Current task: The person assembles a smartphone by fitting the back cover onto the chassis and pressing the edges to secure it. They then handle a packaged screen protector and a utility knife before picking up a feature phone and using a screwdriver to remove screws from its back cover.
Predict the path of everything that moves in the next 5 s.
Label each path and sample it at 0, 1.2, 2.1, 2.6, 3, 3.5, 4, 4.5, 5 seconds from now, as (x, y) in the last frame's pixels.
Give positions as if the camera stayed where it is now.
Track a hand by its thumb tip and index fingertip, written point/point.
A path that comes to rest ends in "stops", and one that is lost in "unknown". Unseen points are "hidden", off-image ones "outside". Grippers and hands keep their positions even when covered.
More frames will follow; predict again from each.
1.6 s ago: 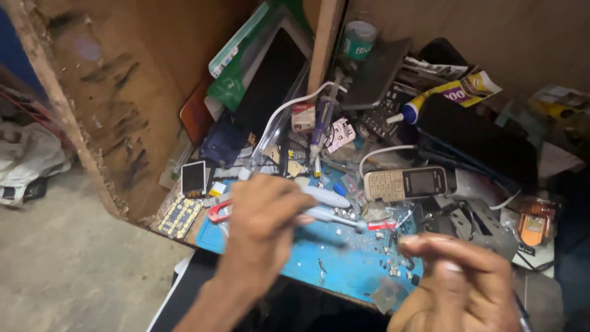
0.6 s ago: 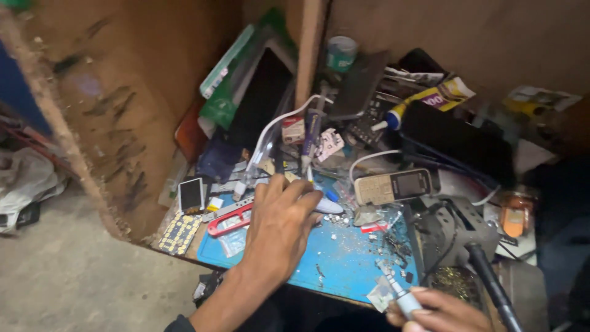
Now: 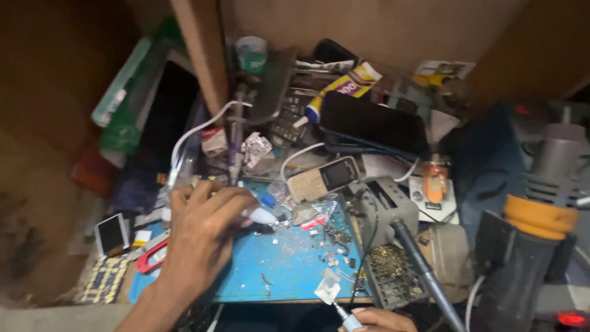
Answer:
grey precision screwdriver: (350, 322) (310, 324) (299, 317) (301, 319) (310, 294) (328, 244) hidden hidden hidden
gold Samsung feature phone: (324, 179) (328, 177) (309, 172) (292, 171) (287, 165) (280, 187) (258, 200) (247, 201) (240, 204)
clear zip bag with red strip: (312, 210) (312, 210) (309, 204) (294, 200) (295, 191) (307, 194) (307, 204) (307, 192) (306, 171)
white oval pry tool: (258, 215) (301, 256) stops
left hand: (239, 227)/(255, 208) (310, 197)/(307, 157) (285, 175)/(288, 152) (270, 171)/(273, 153) (267, 167)/(272, 155) (267, 198)/(264, 179) (249, 208)/(254, 190) (248, 212)/(260, 191) (251, 214)/(263, 194)
right hand: (354, 320)/(352, 306) (321, 323)/(324, 308) (309, 322)/(313, 309) (310, 321)/(315, 311) (320, 318)/(311, 297) (300, 214)/(302, 207) (325, 224)/(324, 223) (324, 211)/(334, 207) (293, 201)/(324, 170)

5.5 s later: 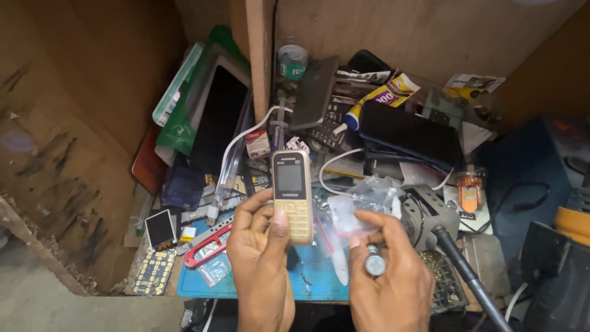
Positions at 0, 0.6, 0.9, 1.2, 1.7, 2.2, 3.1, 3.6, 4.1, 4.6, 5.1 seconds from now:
grey precision screwdriver: (372, 258) (363, 259) (358, 263) (354, 261) (354, 260) (371, 270) (384, 255) (385, 260) (389, 259) (341, 251) (382, 285)
gold Samsung feature phone: (292, 197) (313, 203) (307, 200) (307, 198) (308, 197) (307, 147) (275, 219) (256, 245) (266, 256) (262, 266) (267, 277)
clear zip bag with red strip: (360, 210) (369, 197) (372, 159) (361, 166) (365, 182) (366, 157) (318, 87) stops
left hand: (284, 213)/(275, 193) (304, 214)/(295, 195) (295, 216)/(286, 194) (296, 213)/(286, 190) (293, 211)/(283, 186) (290, 173)/(268, 141) (265, 233)/(250, 203) (239, 259)/(231, 235) (246, 264)/(242, 246) (234, 266)/(236, 254) (238, 275)/(242, 270)
right hand: (356, 245)/(363, 213) (350, 254)/(370, 179) (348, 257)/(365, 172) (345, 256)/(357, 179) (346, 260)/(352, 183) (356, 266)/(357, 223) (372, 254)/(369, 240) (396, 260)/(383, 249) (388, 258)/(379, 249) (350, 257)/(338, 249) (386, 288)/(382, 273)

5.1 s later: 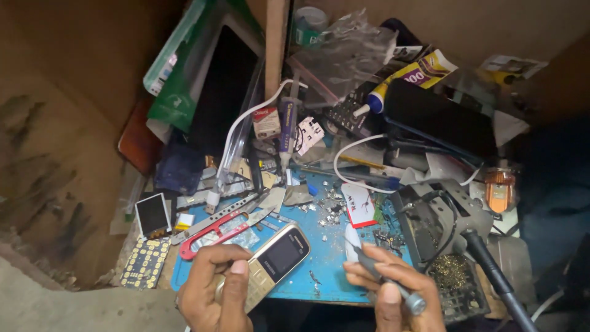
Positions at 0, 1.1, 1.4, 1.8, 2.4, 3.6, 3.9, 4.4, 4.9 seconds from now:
grey precision screwdriver: (387, 279) (372, 270) (410, 301) (405, 319) (419, 308) (367, 254) (370, 249) (380, 241) (381, 239)
gold Samsung feature phone: (267, 266) (275, 272) (276, 262) (303, 261) (298, 256) (289, 264) (289, 260) (291, 254) (291, 252)
left hand: (236, 262)/(241, 257) (244, 266)/(247, 262) (249, 259)/(253, 252) (296, 277)/(291, 264) (293, 270)/(291, 242) (293, 292)/(283, 242) (291, 286)/(286, 240) (295, 278)/(287, 235) (294, 277)/(290, 233)
right hand: (392, 283)/(388, 267) (385, 280)/(377, 261) (391, 292)/(403, 276) (391, 314)/(400, 296) (402, 302)/(409, 285) (349, 254)/(351, 240) (353, 251)/(354, 234) (365, 246)/(400, 212) (364, 242)/(390, 198)

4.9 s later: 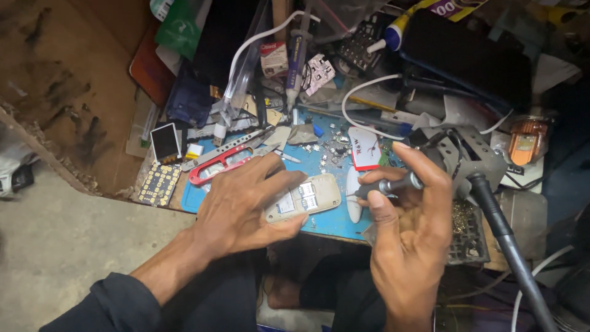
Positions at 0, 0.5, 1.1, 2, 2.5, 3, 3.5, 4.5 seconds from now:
grey precision screwdriver: (385, 186) (378, 186) (378, 186) (377, 178) stops
right hand: (368, 189)/(400, 146) (361, 189)/(391, 147) (361, 189)/(392, 146) (352, 174)/(384, 140) (340, 174)/(369, 141) (345, 174)/(375, 139) (353, 175)/(379, 133) (360, 182)/(385, 140)

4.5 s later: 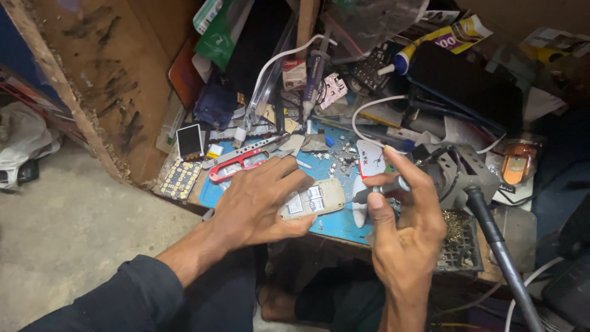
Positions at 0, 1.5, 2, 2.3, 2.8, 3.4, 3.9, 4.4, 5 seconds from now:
grey precision screwdriver: (379, 189) (381, 192) (384, 187) (402, 190) (381, 195) (375, 196) (377, 203) (372, 200) (360, 198)
right hand: (364, 192)/(389, 155) (357, 192)/(395, 152) (366, 189)/(410, 145) (383, 188)/(438, 149) (363, 198)/(396, 154) (356, 199)/(383, 159) (357, 198)/(388, 174) (348, 196)/(379, 171) (335, 198)/(361, 171)

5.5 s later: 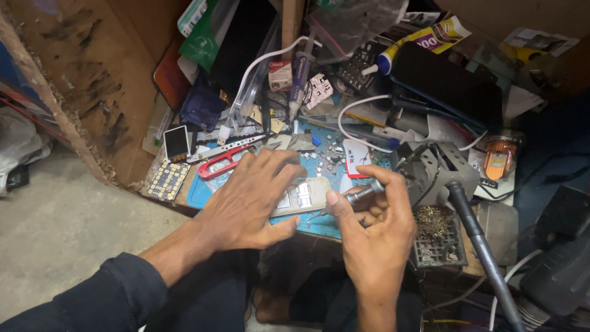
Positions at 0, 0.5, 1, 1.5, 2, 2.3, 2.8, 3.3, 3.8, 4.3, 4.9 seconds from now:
grey precision screwdriver: (354, 196) (382, 193) (374, 186) (364, 184) (361, 183) (361, 183) (357, 182) (351, 174) (351, 172) stops
left hand: (293, 224)/(299, 174) (295, 218)/(299, 178) (295, 214)/(299, 173) (294, 215)/(307, 166) (293, 213)/(309, 166) (294, 213)/(309, 165) (296, 214)/(310, 168) stops
right hand: (329, 195)/(358, 170) (365, 186)/(403, 163) (362, 184)/(400, 163) (351, 183)/(387, 163) (350, 184)/(385, 163) (348, 182)/(383, 162) (343, 179)/(367, 154) (341, 171)/(365, 143) (342, 169)/(365, 139) (340, 164)/(362, 136) (339, 159)/(363, 131)

